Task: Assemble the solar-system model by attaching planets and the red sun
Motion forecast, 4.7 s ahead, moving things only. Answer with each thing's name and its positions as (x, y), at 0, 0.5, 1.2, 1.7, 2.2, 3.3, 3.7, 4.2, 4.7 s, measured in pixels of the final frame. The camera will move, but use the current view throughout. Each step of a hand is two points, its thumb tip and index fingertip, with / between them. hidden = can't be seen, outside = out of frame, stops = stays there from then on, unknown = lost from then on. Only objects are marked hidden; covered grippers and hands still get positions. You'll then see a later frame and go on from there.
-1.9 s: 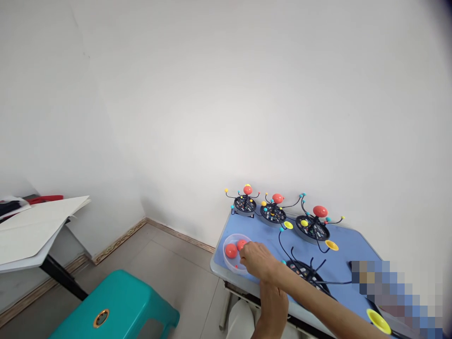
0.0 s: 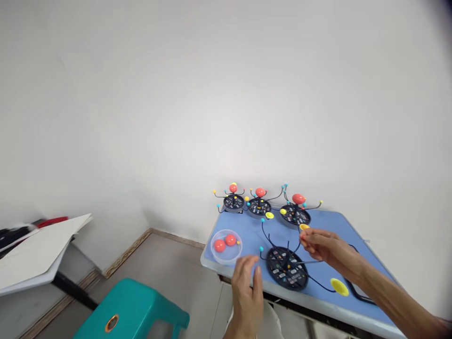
small red planet ball: (304, 243) (303, 245) (301, 248) (286, 237) (278, 234) (273, 229) (272, 229) (272, 231) (270, 232)
left hand: (252, 267)/(257, 257) (219, 263)/(224, 254) (221, 260)/(225, 248) (255, 233)/(260, 234) (268, 235)/(273, 236) (272, 235)/(274, 239) stops

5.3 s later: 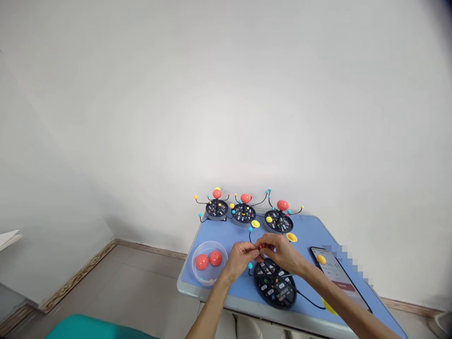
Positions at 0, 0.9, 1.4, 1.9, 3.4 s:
right hand: (265, 250)/(256, 254) (263, 248)/(259, 258) (263, 251)/(263, 260) (265, 246)/(259, 251) (260, 246)/(261, 258)

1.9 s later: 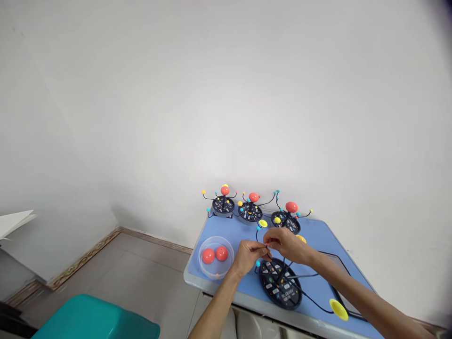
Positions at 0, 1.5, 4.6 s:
small orange-yellow planet ball: (217, 275) (217, 275) (254, 296)
left hand: (271, 248)/(272, 254) (271, 249)/(272, 255) (253, 292)/(253, 297)
right hand: (273, 245)/(267, 249) (269, 245)/(268, 257) (265, 305)/(258, 294)

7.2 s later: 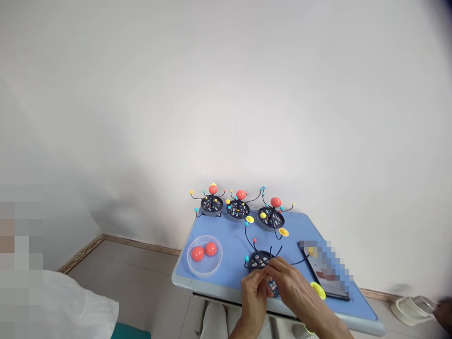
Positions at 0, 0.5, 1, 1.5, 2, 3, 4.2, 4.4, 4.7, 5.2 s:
left hand: (272, 269)/(278, 278) (269, 266)/(270, 289) (271, 267)/(277, 275) (270, 267)/(277, 269) (269, 267)/(277, 270) (268, 266)/(276, 278) (268, 267)/(275, 276) unknown
right hand: (278, 274)/(270, 285) (273, 273)/(264, 275) (281, 272)/(274, 285) (276, 268)/(271, 272) (276, 269)/(265, 274) (276, 269)/(269, 278) (274, 265)/(268, 273) (274, 264)/(268, 272) (271, 262)/(269, 271) (277, 265)/(269, 269)

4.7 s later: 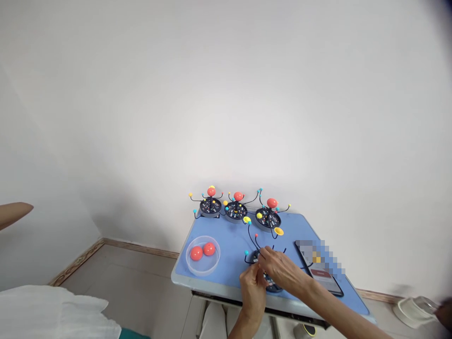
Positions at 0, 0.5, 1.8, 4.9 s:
left hand: (264, 265)/(269, 277) (264, 262)/(268, 271) (263, 297)/(263, 295) (192, 245)/(197, 241)
right hand: (266, 262)/(264, 271) (272, 264)/(264, 268) (215, 252)/(217, 260) unknown

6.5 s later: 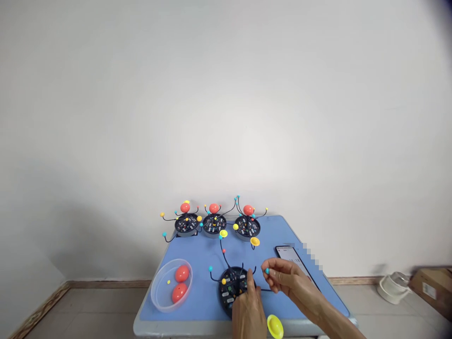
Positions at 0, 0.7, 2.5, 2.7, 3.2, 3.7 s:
small teal planet ball: (267, 271) (265, 267) (256, 270) (256, 271) stops
left hand: (253, 291)/(249, 269) (253, 284)/(253, 273) (250, 279)/(256, 280) stops
right hand: (266, 269)/(262, 270) (267, 268)/(260, 270) (264, 265)/(259, 280) (268, 268)/(260, 281) (270, 269)/(262, 278) (272, 271)/(259, 276)

